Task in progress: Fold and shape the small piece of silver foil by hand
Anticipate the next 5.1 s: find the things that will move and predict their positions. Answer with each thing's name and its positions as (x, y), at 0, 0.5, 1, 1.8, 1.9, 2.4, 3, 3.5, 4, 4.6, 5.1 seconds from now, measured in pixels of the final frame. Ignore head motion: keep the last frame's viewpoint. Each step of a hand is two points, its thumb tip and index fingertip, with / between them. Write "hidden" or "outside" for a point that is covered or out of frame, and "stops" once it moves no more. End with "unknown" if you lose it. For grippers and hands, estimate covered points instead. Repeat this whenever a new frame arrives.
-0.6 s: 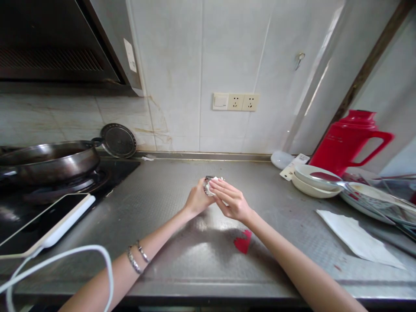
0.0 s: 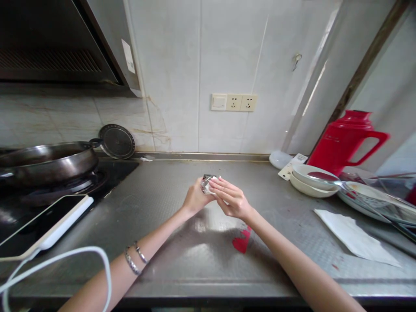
small piece of silver foil: (208, 184) (209, 183) (205, 182) (210, 185) (210, 186) (208, 191) (206, 191) (206, 191) (206, 191) (210, 197) (211, 195)
left hand: (217, 195)/(211, 182) (219, 192)/(211, 182) (214, 186)/(210, 186) (219, 201)/(209, 178) (218, 200)/(209, 182) (218, 203)/(209, 187) (213, 202)/(206, 184) (215, 202)/(207, 184) (216, 202)/(208, 184) (218, 206)/(214, 185) (220, 206)/(213, 185)
right hand: (217, 197)/(208, 189) (220, 192)/(211, 185) (212, 199)/(209, 176) (207, 195)/(208, 181) (208, 194)/(207, 182) (215, 184)/(212, 184) (213, 192)/(206, 191) (214, 194)/(207, 193) (214, 193)/(207, 192) (214, 192)/(206, 188) (216, 193)/(207, 188)

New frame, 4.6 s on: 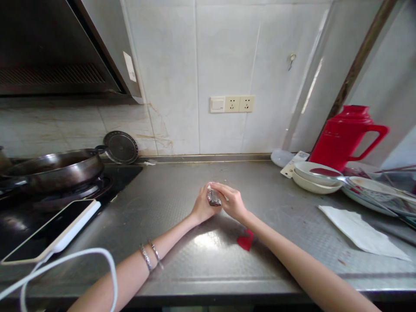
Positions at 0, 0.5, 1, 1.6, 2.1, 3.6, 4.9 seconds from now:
small piece of silver foil: (213, 197) (214, 195) (212, 192) (211, 188) (213, 188) stops
right hand: (217, 192)/(209, 188) (219, 193)/(209, 188) (221, 192)/(211, 188) (220, 194)/(211, 189) (221, 188)/(214, 185) (223, 187)/(216, 181) (219, 192)/(211, 187)

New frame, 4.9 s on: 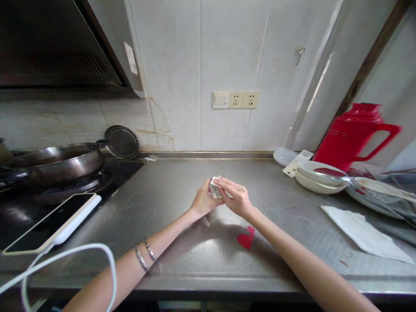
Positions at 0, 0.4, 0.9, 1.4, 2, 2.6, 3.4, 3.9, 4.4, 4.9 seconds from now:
left hand: (226, 199)/(219, 184) (225, 198)/(218, 185) (224, 195)/(216, 183) (226, 193)/(218, 184) (221, 188)/(215, 178) (225, 199)/(216, 178) (225, 199)/(214, 181) (224, 198)/(212, 179) (225, 202)/(218, 180) (226, 203)/(218, 180)
right hand: (220, 189)/(212, 184) (221, 187)/(213, 181) (220, 193)/(211, 187) (224, 182)/(217, 177) (214, 194)/(215, 172) (222, 177)/(216, 177) (224, 180)/(216, 179) (223, 180)/(216, 178) (220, 187)/(212, 183) (223, 185)/(215, 183)

